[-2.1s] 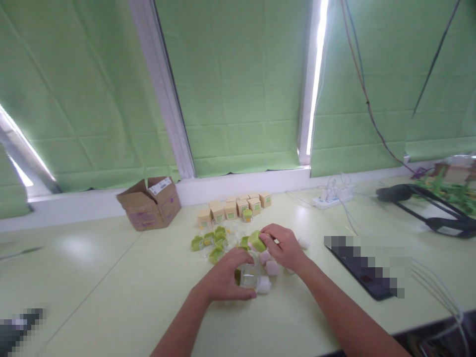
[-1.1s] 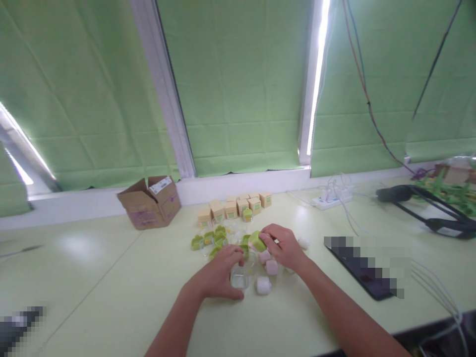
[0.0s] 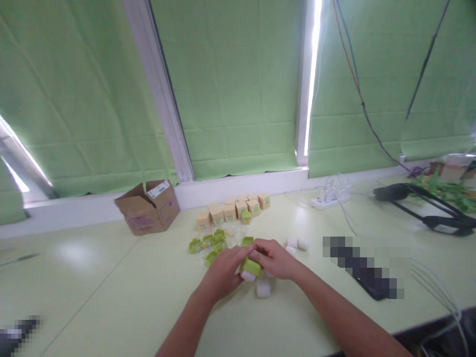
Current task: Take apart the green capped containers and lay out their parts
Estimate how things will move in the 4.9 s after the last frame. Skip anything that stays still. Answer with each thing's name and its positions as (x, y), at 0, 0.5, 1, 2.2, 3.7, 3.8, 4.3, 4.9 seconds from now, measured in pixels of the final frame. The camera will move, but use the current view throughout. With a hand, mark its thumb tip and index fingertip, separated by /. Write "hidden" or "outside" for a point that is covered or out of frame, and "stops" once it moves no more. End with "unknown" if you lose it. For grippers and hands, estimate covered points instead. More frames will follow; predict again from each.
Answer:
green container cap: (251, 267) (251, 264) (241, 263) hidden (242, 257) (243, 256) (244, 258) (249, 263)
pale pink cylinder: (248, 276) (251, 264) (247, 261) (250, 260) hidden hidden (282, 286) (282, 286)
left hand: (239, 272)/(254, 248) (252, 276)/(252, 254) (246, 271)/(240, 265) (242, 263)/(249, 258) (244, 267)/(241, 248) (244, 267)/(242, 248) (246, 269)/(245, 249) (252, 274)/(255, 253)
right hand: (250, 253)/(253, 260) (256, 244)/(253, 248) (245, 275)/(239, 257) (248, 268)/(246, 257) (281, 290)/(282, 269) (280, 292)/(283, 272) (266, 274)/(273, 265) (256, 263)/(258, 268)

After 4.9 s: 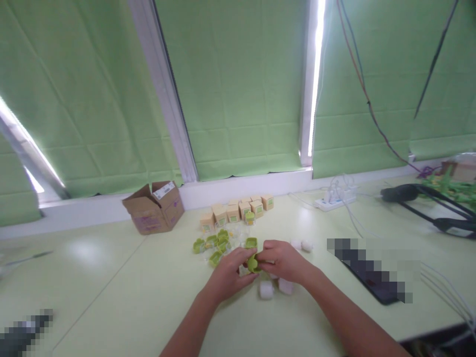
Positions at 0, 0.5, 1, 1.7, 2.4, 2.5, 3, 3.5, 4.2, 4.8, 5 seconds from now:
green container cap: (252, 264) (252, 262) (253, 264) (252, 261) (252, 259) (252, 261) (252, 261) (251, 259) (223, 248) (199, 266) (197, 266)
left hand: (256, 274)/(258, 253) (254, 272)/(258, 250) (256, 274)/(260, 251) (256, 271)/(258, 251) (257, 270)/(258, 251) (257, 272)/(258, 252) (257, 271)/(258, 251) (256, 271)/(257, 251) (229, 248)/(228, 237) (203, 252)/(201, 256) (204, 255)/(204, 257)
right hand: (259, 264)/(261, 268) (257, 263)/(260, 265) (256, 263)/(260, 267) (255, 260)/(260, 262) (257, 260)/(258, 260) (256, 260)/(258, 261) (256, 261)/(258, 262) (260, 261)/(258, 260) (283, 242)/(283, 246) (285, 251)/(285, 254) (286, 252)/(286, 254)

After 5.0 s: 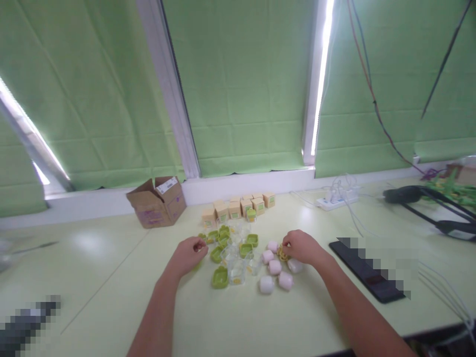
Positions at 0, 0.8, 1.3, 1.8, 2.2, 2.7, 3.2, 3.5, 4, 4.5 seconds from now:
green container cap: (251, 212) (251, 212) (250, 214) (248, 218) (253, 220) (249, 235) (245, 249) (247, 253) (258, 238) (265, 230)
clear plastic container: (251, 218) (251, 218) (249, 221) (249, 224) (253, 228) (244, 248) (235, 258) (238, 260) (244, 261) (250, 273)
pale pink cylinder: hidden hidden hidden hidden hidden hidden hidden hidden (252, 246) (258, 237)
left hand: (205, 249)/(205, 251) (229, 248)/(229, 253) (231, 251)/(230, 256) (231, 250)/(230, 256) (231, 250)/(230, 256) (243, 260)/(238, 235) (247, 265)/(246, 243) (253, 267)/(247, 242) (247, 271)/(247, 250) (250, 294)/(251, 264)
right hand: (286, 248)/(286, 251) (265, 233)/(266, 228) (253, 223)/(251, 208) (251, 224)/(250, 213) (254, 228)/(253, 216) (248, 247)/(244, 228) (249, 254)/(249, 252) (251, 251)/(250, 254) (263, 233)/(259, 235) (270, 225)/(266, 229)

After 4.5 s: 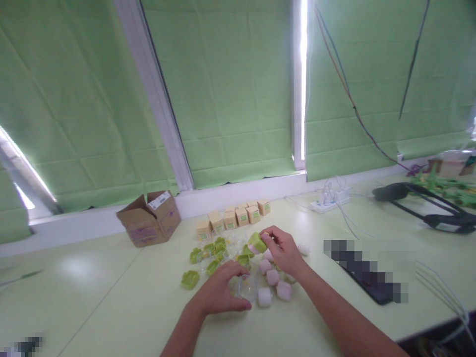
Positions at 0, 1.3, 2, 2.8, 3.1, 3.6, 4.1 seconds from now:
green container cap: (257, 242) (252, 265) (246, 269) (240, 268) (239, 269) (240, 264) (245, 264)
pale pink cylinder: (254, 249) (249, 275) (246, 267) (247, 265) (246, 267) (249, 259) (268, 235)
left hand: (248, 310)/(248, 278) (239, 274)/(242, 250) (246, 281)/(245, 259) (240, 267)/(245, 255) (239, 269)/(249, 263) (244, 273)/(245, 254) (246, 275)/(244, 256)
right hand: (264, 236)/(261, 239) (251, 252)/(254, 261) (254, 246)/(250, 255) (244, 280)/(237, 260) (244, 280)/(238, 262) (246, 270)/(243, 255) (268, 239)/(267, 227)

